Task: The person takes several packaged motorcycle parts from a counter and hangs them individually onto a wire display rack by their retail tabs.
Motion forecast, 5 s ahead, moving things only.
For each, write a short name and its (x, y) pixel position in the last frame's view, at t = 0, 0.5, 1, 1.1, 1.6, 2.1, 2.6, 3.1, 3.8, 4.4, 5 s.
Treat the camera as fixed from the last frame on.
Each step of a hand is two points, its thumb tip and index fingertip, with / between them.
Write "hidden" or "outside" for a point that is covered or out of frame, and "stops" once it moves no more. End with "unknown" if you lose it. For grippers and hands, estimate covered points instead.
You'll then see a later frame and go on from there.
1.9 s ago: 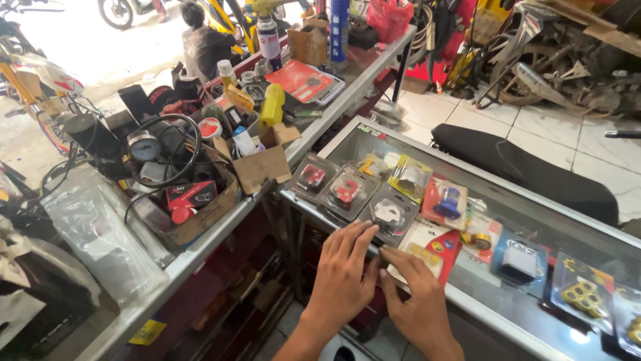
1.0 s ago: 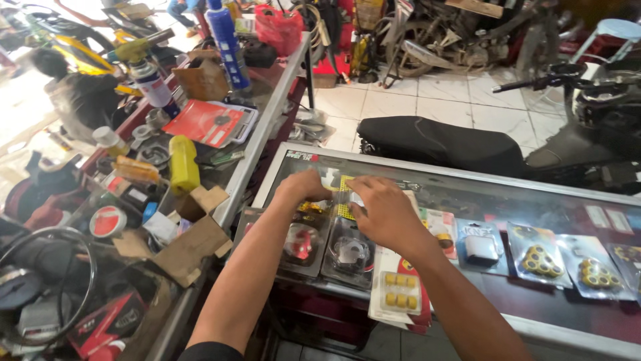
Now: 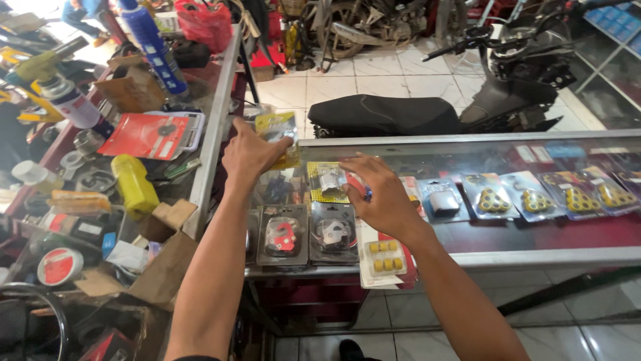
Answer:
yellow PANOM blister pack with gold part: (277, 139) (408, 196) (583, 288) (631, 311) outside outside outside outside outside hidden hidden
left hand: (290, 142)/(245, 127) (430, 207)/(375, 158) (580, 275)/(564, 264) (624, 281)/(611, 270) outside outside outside outside outside unknown
right hand: (344, 188)/(342, 164) (421, 234)/(437, 195) (601, 330)/(615, 292) outside outside outside outside outside outside unknown

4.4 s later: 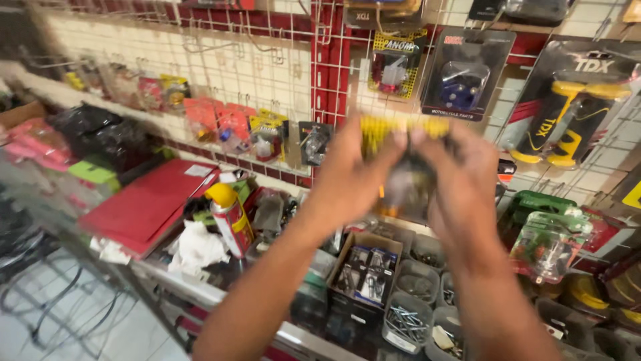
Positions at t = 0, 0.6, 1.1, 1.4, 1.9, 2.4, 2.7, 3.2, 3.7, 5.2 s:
yellow PANOM blister pack with gold part: (403, 168) (370, 48) (377, 64) (381, 70) (386, 63) (388, 60) (388, 61) (391, 60) (389, 61) hidden
left hand: (401, 138)/(395, 120) (374, 8)/(379, 5) (382, 28)/(388, 24) (382, 43)/(394, 44) (385, 40)/(400, 32) (386, 37)/(374, 39) (389, 35)/(375, 44) (384, 60)/(371, 60) (383, 79)/(366, 75) outside
right hand: (419, 138)/(418, 133) (398, 0)/(396, 12) (400, 25)/(393, 23) (402, 37)/(407, 29) (376, 88)/(397, 35) (381, 99)/(401, 40) (379, 100)/(403, 37) (390, 102)/(409, 36) (388, 104)/(410, 50) outside

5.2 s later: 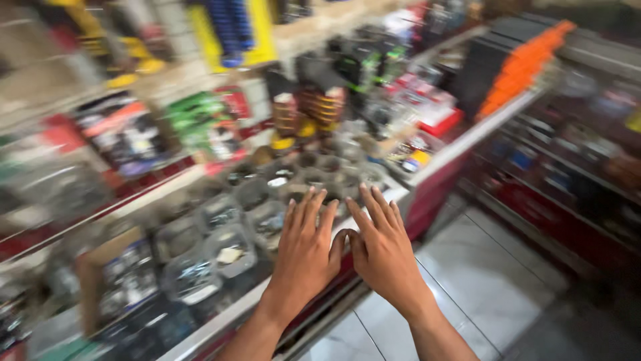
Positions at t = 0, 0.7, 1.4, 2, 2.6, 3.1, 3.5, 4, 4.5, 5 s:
left hand: (341, 234)/(333, 200) (537, 285)/(552, 263) (568, 221)/(586, 208) (623, 245)/outside outside outside outside outside outside outside
right hand: (354, 234)/(349, 199) (542, 296)/(562, 273) (585, 238)/(613, 229) outside outside outside outside outside outside outside

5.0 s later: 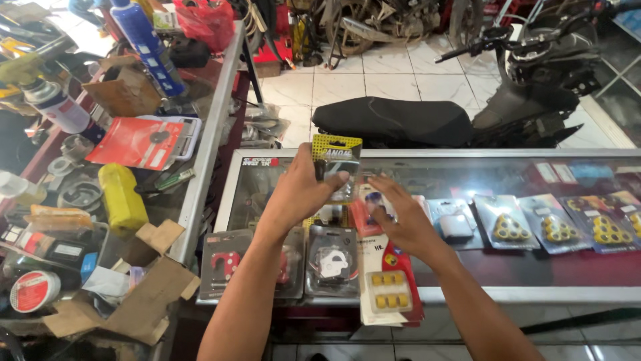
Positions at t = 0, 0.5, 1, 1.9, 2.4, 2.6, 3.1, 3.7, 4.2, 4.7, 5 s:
yellow PANOM blister pack with silver part: (337, 168) (515, 287) outside outside outside outside outside hidden hidden hidden hidden
left hand: (344, 178)/(316, 163) (535, 309)/(495, 256) outside outside outside outside outside unknown
right hand: (368, 210)/(370, 182) (502, 323)/(519, 273) outside outside outside outside outside unknown

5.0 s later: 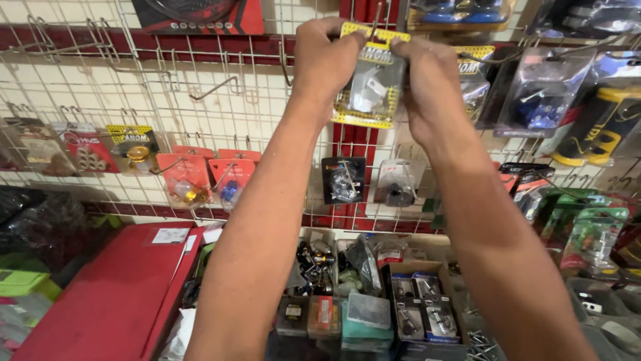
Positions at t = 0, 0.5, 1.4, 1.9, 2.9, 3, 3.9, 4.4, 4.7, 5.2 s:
left hand: (361, 36)/(367, 32) (354, 55)/(336, 51) (352, 52)/(333, 53) (352, 49)/(334, 47) (354, 110)/(333, 99) (356, 118)/(336, 105) (514, 306)/(505, 270) outside outside outside
right hand: (396, 46)/(388, 56) (365, 103)/(399, 45) (365, 105)/(390, 58) (364, 107)/(388, 59) (362, 137)/(397, 93) (363, 148)/(393, 102) (541, 359)/(577, 314) outside outside outside

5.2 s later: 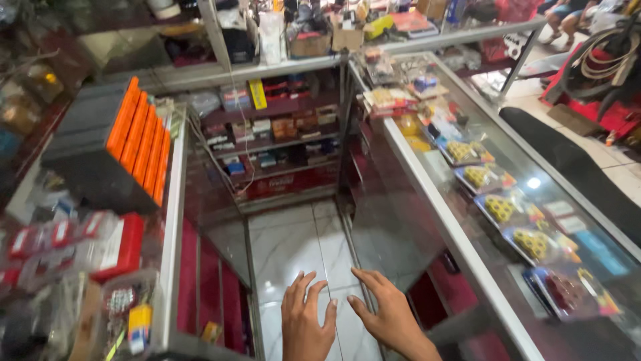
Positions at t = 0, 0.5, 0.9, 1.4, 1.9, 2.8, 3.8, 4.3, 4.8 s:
yellow PANOM blister pack with black part: hidden (419, 74) (419, 74) (419, 74) (419, 74) (424, 94) (415, 46) (399, 96) (392, 182)
left hand: (333, 303)/(324, 285) (326, 214)/(321, 200) (342, 148)/(340, 134) (371, 105)/(372, 92) (375, 64)/(377, 52) (425, 97)/(429, 97) (408, 40)/(415, 30) (398, 75)/(413, 69) (410, 172)/(416, 172)
right hand: (349, 300)/(353, 270) (344, 214)/(351, 194) (354, 145)/(361, 131) (378, 110)/(388, 97) (383, 80)/(395, 70) (400, 65)/(415, 57) (401, 70)/(422, 69) (387, 117)/(408, 120) (368, 185)/(390, 194)

